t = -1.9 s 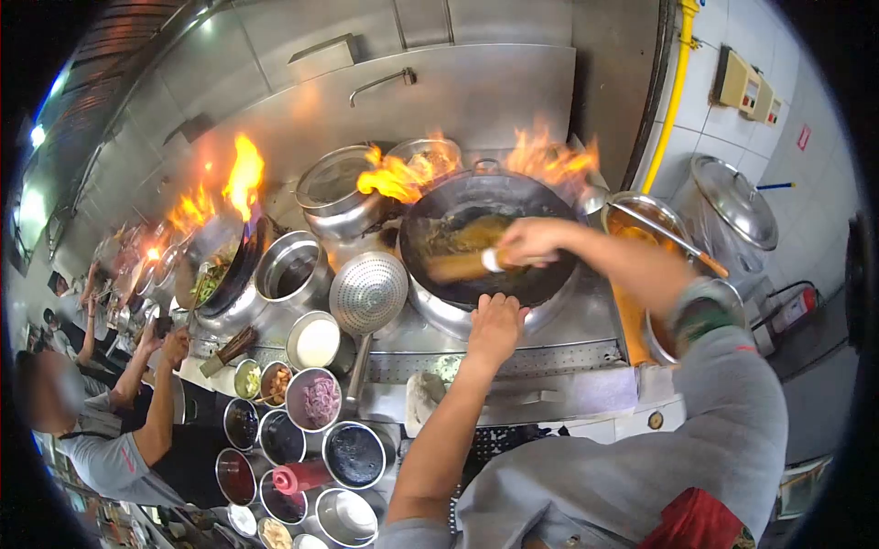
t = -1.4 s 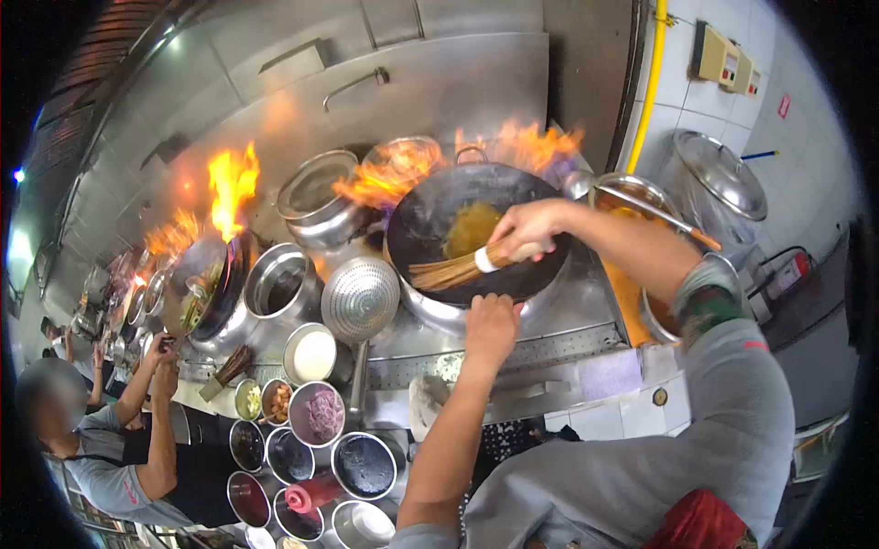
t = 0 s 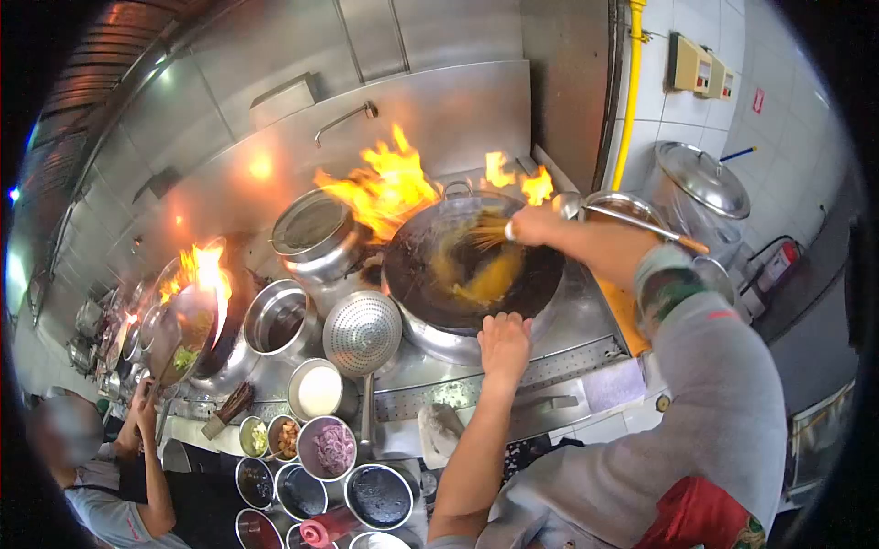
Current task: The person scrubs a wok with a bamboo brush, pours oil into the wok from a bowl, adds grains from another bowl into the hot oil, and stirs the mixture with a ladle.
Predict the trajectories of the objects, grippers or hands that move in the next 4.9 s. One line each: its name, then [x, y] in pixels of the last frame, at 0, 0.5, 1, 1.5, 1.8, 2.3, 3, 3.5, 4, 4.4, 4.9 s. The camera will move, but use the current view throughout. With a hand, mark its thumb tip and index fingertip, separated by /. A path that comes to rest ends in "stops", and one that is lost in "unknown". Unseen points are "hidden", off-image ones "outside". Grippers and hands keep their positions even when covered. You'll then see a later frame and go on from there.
large black wok: [472, 264] [482, 257] [482, 259] [487, 258] [488, 255] [481, 258] [402, 182] [449, 221] [464, 244] [475, 260] [469, 271]
bamboo wok brush: [504, 231] [478, 289] [501, 222] [558, 247] [502, 173] [505, 147] [737, 255] [735, 127] [555, 149] [469, 172] [476, 215]
left hand: [530, 325]/[519, 328] [527, 323]/[517, 329] [528, 323]/[517, 328] [530, 322]/[518, 329] [530, 319]/[520, 327] [535, 329]/[520, 333] [388, 129]/[371, 147] [487, 252]/[465, 268] unknown
right hand: [527, 240]/[531, 235] [508, 294]/[496, 283] [509, 234]/[513, 229] [575, 236]/[570, 235] [514, 175]/[514, 175] [517, 155]/[523, 158] [774, 296]/[765, 275] [758, 184]/[744, 157] unknown

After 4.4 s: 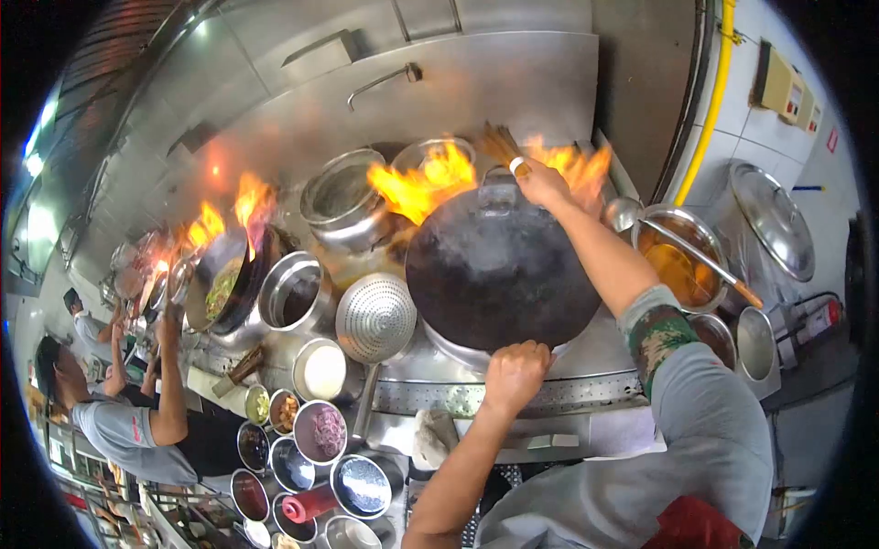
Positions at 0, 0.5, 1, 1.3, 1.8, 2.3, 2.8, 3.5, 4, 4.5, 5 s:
bamboo wok brush: [514, 159] [518, 207] [498, 227] [556, 200] [564, 213] [573, 229] [574, 267] [583, 192] [541, 219] [592, 308] [626, 382]
left hand: [552, 358]/[538, 362] [556, 363]/[542, 355] [553, 356]/[540, 347] [552, 363]/[536, 349] [553, 364]/[538, 341] [552, 365]/[539, 343] [551, 370]/[535, 348] [506, 495]/[492, 478] [477, 518]/[467, 504] [483, 511]/[475, 498] [530, 498]/[526, 483]
right hand: [517, 183]/[520, 172] [531, 230]/[525, 213] [521, 233]/[512, 217] [571, 215]/[560, 200] [565, 209]/[552, 196] [574, 229]/[569, 216] [588, 245]/[576, 237] [599, 219]/[605, 208] [559, 236]/[557, 218] [593, 344]/[592, 325] [662, 363]/[661, 344]

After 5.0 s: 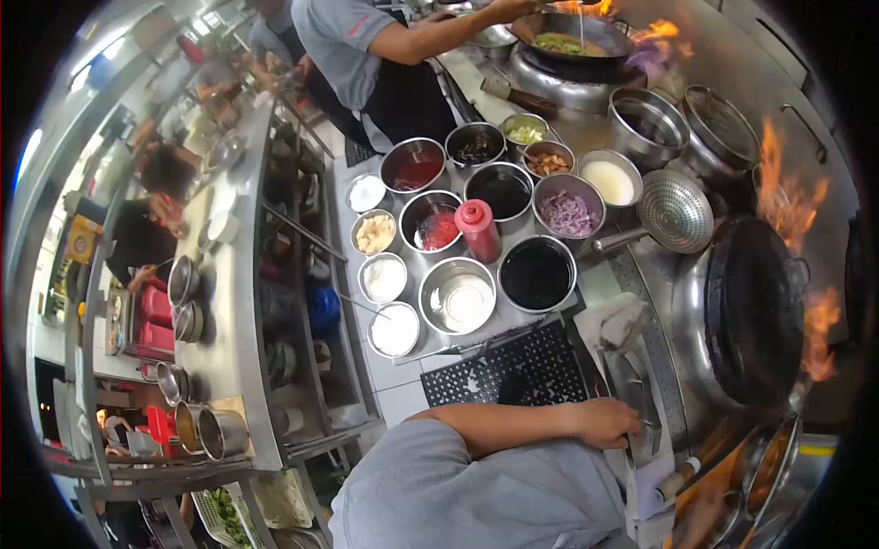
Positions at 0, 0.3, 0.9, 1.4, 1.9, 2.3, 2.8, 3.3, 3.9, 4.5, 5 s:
wide steel bowl of golden oil: [771, 467] [771, 467] [771, 467] [771, 467] [771, 467] [769, 466] [770, 466] [787, 451] [797, 445] [803, 444] [809, 443]
long steel ladle with wooden grip: hidden hidden [814, 420] [648, 268] [638, 244] stops
left hand: [621, 446]/[633, 433] [648, 459]/[658, 446] [645, 463]/[654, 449] [584, 417]/[596, 403] [712, 485]/[715, 477] [758, 466]/[758, 460] [760, 466]/[766, 457] [773, 453]/[779, 442] [783, 450]/[784, 440] [789, 449]/[789, 441] [791, 449]/[791, 444]
right hand: [709, 491]/[720, 483] [735, 538]/[757, 530] [749, 519]/[753, 505] [646, 324]/[645, 325] [757, 515]/[753, 514] [757, 510]/[755, 512] [760, 509]/[760, 508] [785, 497]/[784, 496] unknown

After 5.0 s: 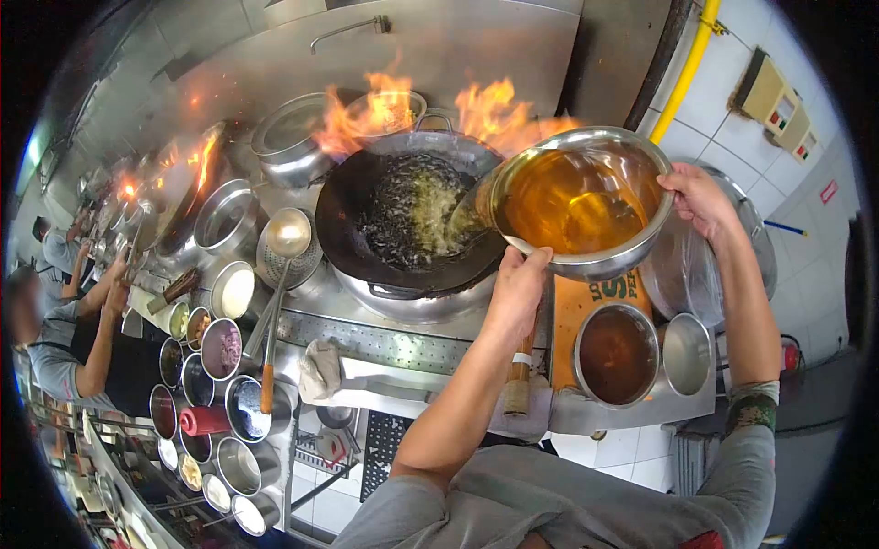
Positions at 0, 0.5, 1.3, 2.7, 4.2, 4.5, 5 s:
wide steel bowl of golden oil: [580, 200] [581, 193] [583, 192] [607, 241] stops
left hand: [548, 247]/[545, 243] [546, 245]/[538, 247] [545, 229]/[541, 213] [420, 309]/[401, 298] [455, 298]/[439, 294] [366, 342]/[340, 312] [262, 395]/[258, 393]
right hand: [660, 176]/[667, 180] [660, 165]/[667, 168] [667, 196]/[677, 204] [679, 325]/[676, 328] [464, 410]/[470, 408] [401, 408]/[406, 400] [299, 408]/[301, 403]

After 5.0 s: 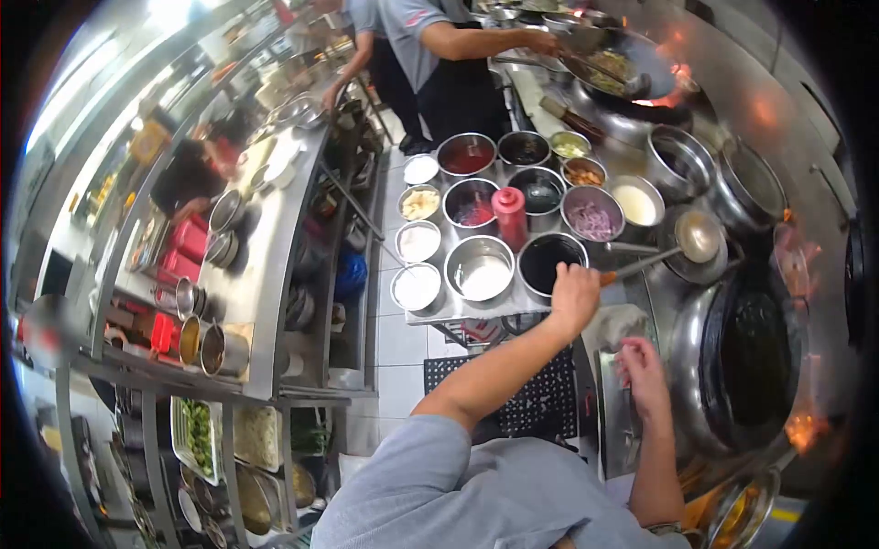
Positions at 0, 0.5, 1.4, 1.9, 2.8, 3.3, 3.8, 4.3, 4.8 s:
long steel ladle with wooden grip: [648, 262] [708, 309] [739, 458] [757, 417] [765, 488] outside [731, 514] [744, 444] [767, 387]
left hand: [592, 287]/[590, 280] [557, 408]/[568, 373] [449, 392]/[448, 395] [444, 395]/[444, 398] [462, 390]/[460, 392] [470, 380]/[466, 383] [467, 401]/[465, 408] [459, 448]/[454, 455] [453, 488]/[450, 491]
right hand: [626, 349]/[622, 344] [688, 365]/[685, 353] [703, 543]/[726, 519] [725, 485]/[741, 473] [750, 547]/[749, 531] outside outside [705, 531]/[728, 509] [744, 468]/[759, 445]

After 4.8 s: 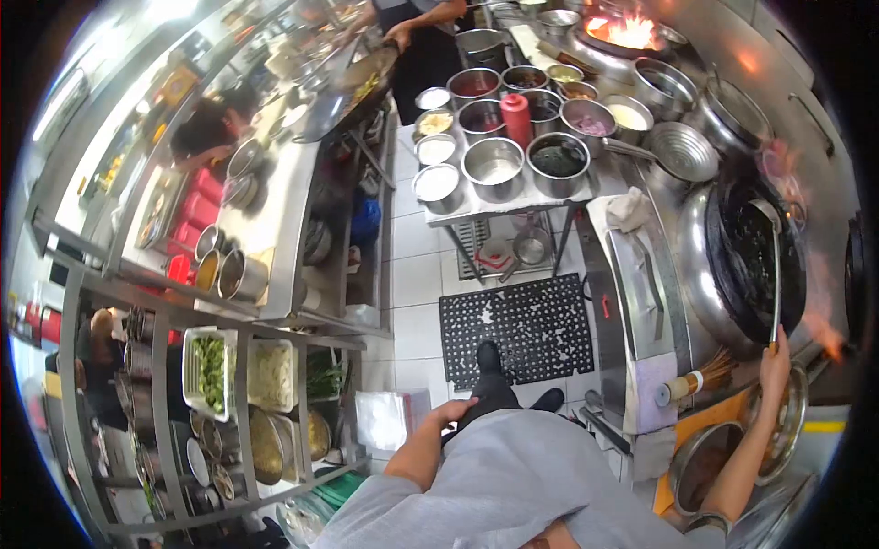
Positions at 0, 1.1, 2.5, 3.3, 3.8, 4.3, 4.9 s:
long steel ladle with wooden grip: [777, 281] [794, 346] [783, 287] [790, 261] [757, 113] [751, 99] [720, 122]
perforated steel skimmer: [677, 154] [677, 154] [678, 152] [678, 159] [677, 136] [684, 144] [683, 148]
left hand: [479, 398]/[475, 408] [408, 417]/[402, 420] [624, 148]/[625, 142] [647, 161]/[647, 163] [638, 149]/[639, 150] [652, 147]/[650, 150] [648, 134]/[645, 134]
right hand: [773, 349]/[782, 324] [793, 414]/[802, 393] [767, 357]/[781, 333] [751, 309]/[768, 315] [750, 134]/[750, 136] [763, 108]/[765, 112] [728, 142]/[728, 147]

